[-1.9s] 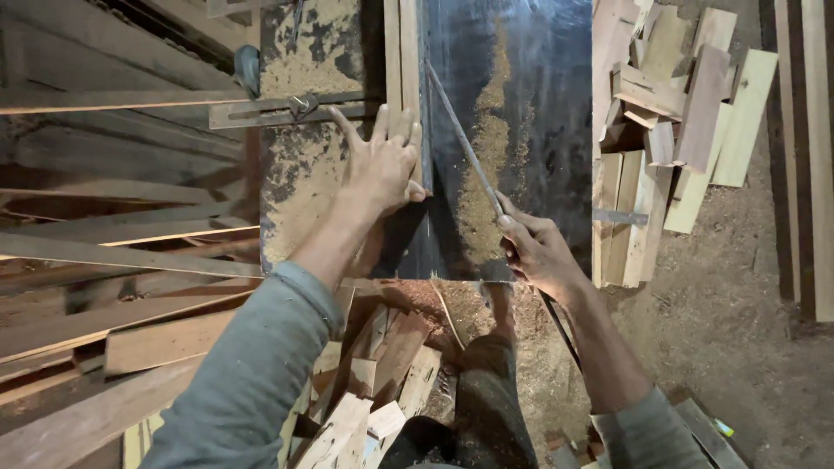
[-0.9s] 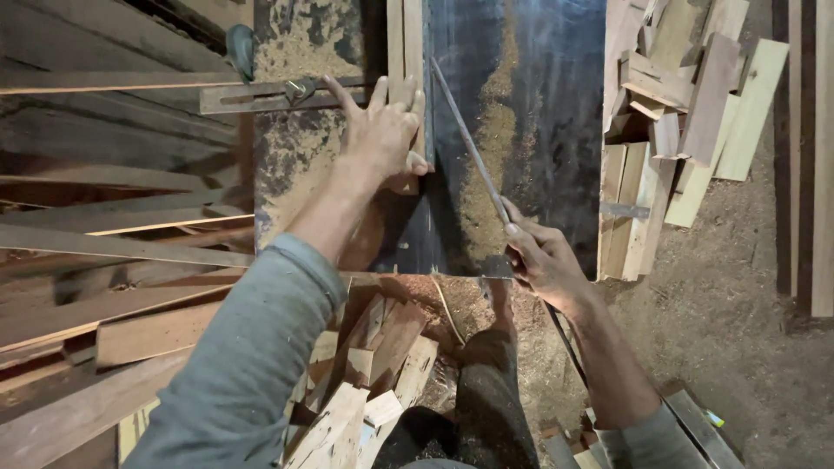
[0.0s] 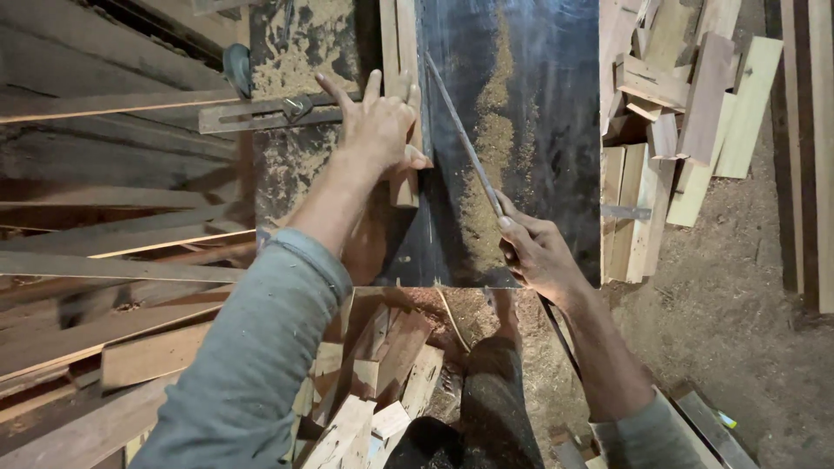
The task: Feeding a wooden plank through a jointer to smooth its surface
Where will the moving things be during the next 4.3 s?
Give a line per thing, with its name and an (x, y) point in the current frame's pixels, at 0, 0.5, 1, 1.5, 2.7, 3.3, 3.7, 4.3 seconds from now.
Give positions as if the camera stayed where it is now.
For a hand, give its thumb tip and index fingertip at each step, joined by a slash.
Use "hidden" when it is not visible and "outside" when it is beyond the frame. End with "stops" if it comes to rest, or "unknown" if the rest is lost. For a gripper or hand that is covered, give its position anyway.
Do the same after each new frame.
long dark push stick: (500, 215) (506, 242) (503, 232) (509, 256) (505, 255) (507, 241) (506, 235) (505, 217)
wooden plank with a dark face: (408, 46) (406, 45) (406, 44) (405, 41) (406, 32) (406, 27) (406, 23) (406, 14)
left hand: (432, 169)/(415, 93) (433, 164)/(415, 81) (433, 157)/(411, 85) (431, 150)/(412, 70) (430, 128)/(407, 64) (428, 120)/(403, 66) (427, 108)/(402, 9) (426, 99)/(399, 45)
right hand: (500, 220)/(490, 191) (509, 252)/(494, 228) (507, 241)/(498, 211) (514, 268)/(500, 282) (510, 268)/(505, 273) (514, 253)/(502, 224) (513, 247)/(501, 218) (513, 232)/(502, 205)

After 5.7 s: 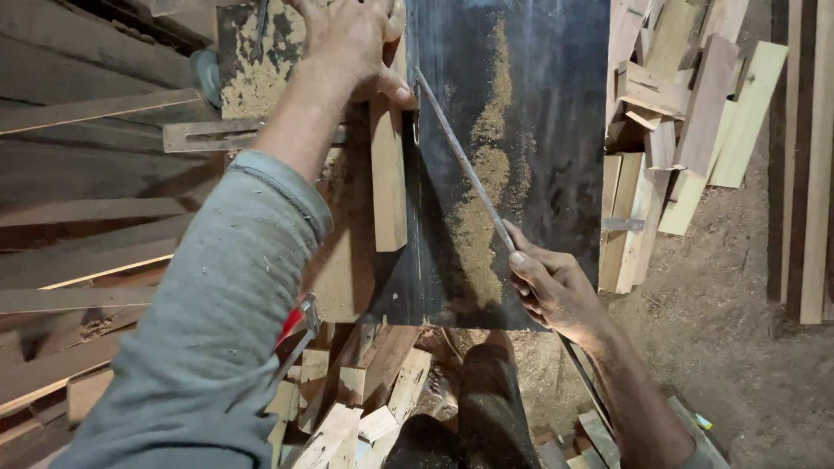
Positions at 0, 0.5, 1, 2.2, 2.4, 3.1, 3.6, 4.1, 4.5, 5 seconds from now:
long dark push stick: (506, 238) (507, 228) (506, 211) (508, 52) (532, 57) (696, 88) (595, 157) (581, 237) (539, 232) (528, 211)
wooden plank with a dark face: (397, 13) hidden hidden outside outside outside (543, 299) (492, 320) (436, 296) (424, 304)
left hand: (418, 106)/(395, 32) (411, 98)/(389, 40) (410, 83)/(393, 32) outside outside outside (504, 206)/(520, 254) outside/(445, 380) (460, 422)/(431, 366) (447, 410)/(422, 351)
right hand: (516, 259)/(503, 222) (515, 245)/(501, 211) (513, 228)/(496, 220) (511, 63)/(496, 70) (541, 61)/(525, 39) (666, 193)/(642, 189) (603, 309)/(670, 281) (504, 314)/(541, 316) (503, 250)/(521, 250) (435, 293)/(435, 299)

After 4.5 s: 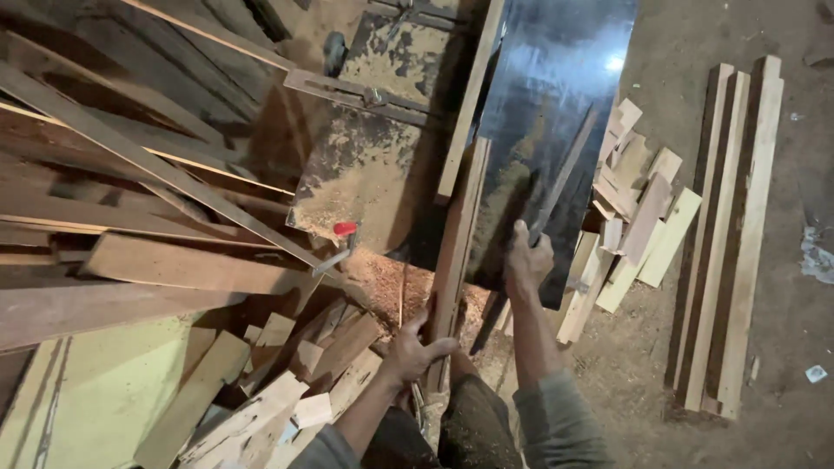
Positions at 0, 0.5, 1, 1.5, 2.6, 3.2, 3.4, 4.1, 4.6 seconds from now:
wooden plank with a dark face: (456, 248) (453, 243) (450, 220) (458, 187) (467, 165) (471, 156) (472, 153) (474, 141) (473, 136)
left hand: (451, 343)/(431, 307) (449, 325)/(433, 286) (433, 311)/(428, 297) (438, 282)/(434, 291) (423, 310)/(449, 275) (426, 309)/(449, 267) (427, 307)/(451, 262) (431, 294)/(443, 265) (432, 285)/(443, 255)
right hand: (519, 221)/(526, 231) (469, 232)/(462, 243) (455, 223)/(462, 210) (465, 192)/(472, 185) (468, 181)/(477, 172) (470, 171)/(477, 162) (470, 167)/(476, 160) (460, 191)/(465, 191) (459, 180)/(464, 182)

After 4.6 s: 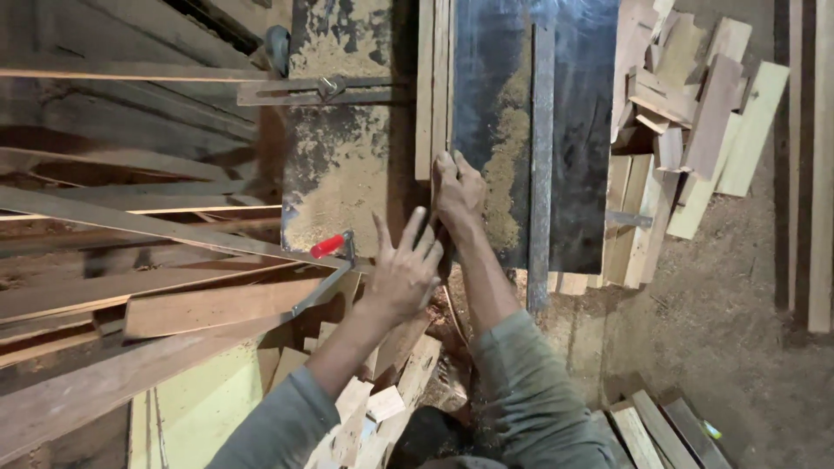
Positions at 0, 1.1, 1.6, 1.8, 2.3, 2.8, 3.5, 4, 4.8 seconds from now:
long dark push stick: (541, 167) (541, 167) (542, 155) (550, 147) (505, 266) (511, 256) (513, 244) (513, 253) (509, 230)
wooden plank with a dark face: (440, 98) (443, 89) (439, 101) (442, 104) (439, 100) (440, 91) (441, 81) (442, 72) (441, 53)
left hand: (435, 282)/(438, 247) (435, 240)/(443, 210) (436, 220)/(445, 183) (441, 228)/(445, 174) (443, 221)/(443, 165) (445, 207)/(445, 152) (444, 185)/(445, 132) (455, 177)/(449, 117) (452, 158)/(446, 115)
right hand: (443, 153)/(454, 151) (444, 121)/(454, 121) (534, 172)/(556, 154) (546, 180)/(561, 160) (513, 281)/(508, 253) (513, 262)/(503, 238) (510, 244)/(499, 226) (512, 253)/(498, 230) (510, 231)/(503, 207)

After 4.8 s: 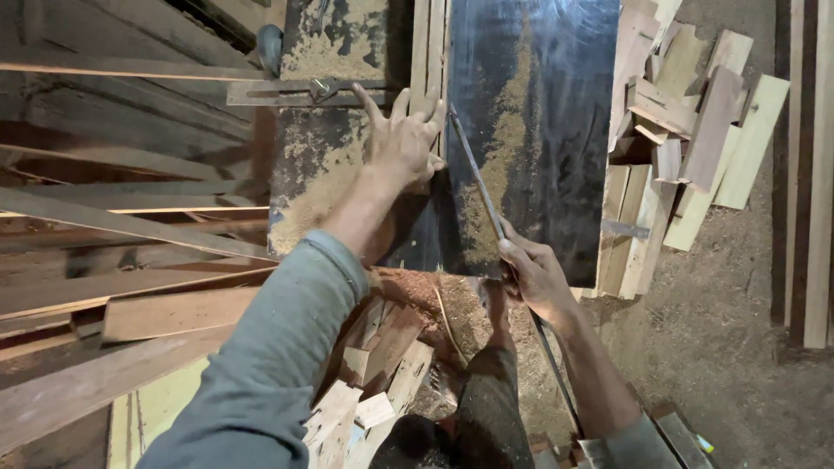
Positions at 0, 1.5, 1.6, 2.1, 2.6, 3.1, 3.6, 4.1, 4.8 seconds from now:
long dark push stick: (503, 241) (503, 229) (502, 223) (499, 215) (498, 206) (499, 196) (503, 184) (506, 175) (509, 161)
wooden plank with a dark face: (437, 55) (439, 50) (439, 45) (439, 31) (438, 25) (439, 19) (441, 8) outside outside
left hand: (447, 164)/(441, 119) (456, 126)/(452, 70) (455, 123)/(451, 66) (456, 116)/(446, 71) (456, 104)/(452, 56) (455, 87)/(450, 51) (452, 73)/(453, 24) (448, 61)/(453, 12) (453, 56)/(451, 14)
right hand: (503, 243)/(498, 216) (501, 228)/(500, 251) (500, 225)/(493, 226) (496, 214)/(486, 190) (495, 204)/(489, 181) (496, 191)/(492, 165) (499, 179)/(497, 172) (502, 165)/(492, 145) (506, 149)/(493, 133)

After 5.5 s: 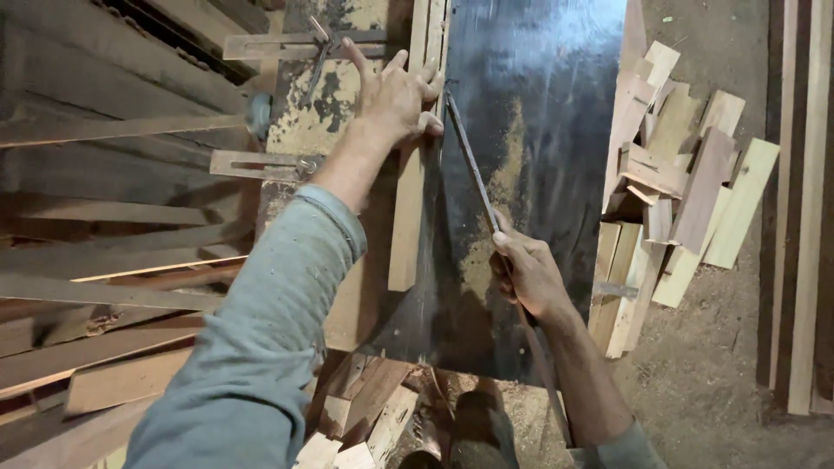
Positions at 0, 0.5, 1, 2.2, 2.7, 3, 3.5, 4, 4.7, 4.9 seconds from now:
long dark push stick: (500, 240) (508, 196) (537, 204) (550, 230) stops
wooden plank with a dark face: (437, 39) (430, 5) outside (722, 164) (668, 248) (642, 287) outside (236, 460) stops
thin reddish wooden slat: hidden hidden hidden (787, 130) (707, 193) stops
left hand: (448, 126)/(445, 74) (452, 66)/(448, 23) outside (725, 290)/(714, 268) (571, 435)/(561, 403) (443, 457)/(435, 442) outside (388, 439)/(385, 424) (353, 329)/(351, 321) (354, 336)/(349, 329)
right hand: (497, 236)/(492, 208) (509, 179)/(495, 159) (537, 201)/(543, 178) (703, 214)/(724, 211) (779, 290)/(778, 282) (737, 389)/(705, 403) outside (308, 405)/(314, 396) (298, 379)/(306, 380) (268, 408)/(273, 406)

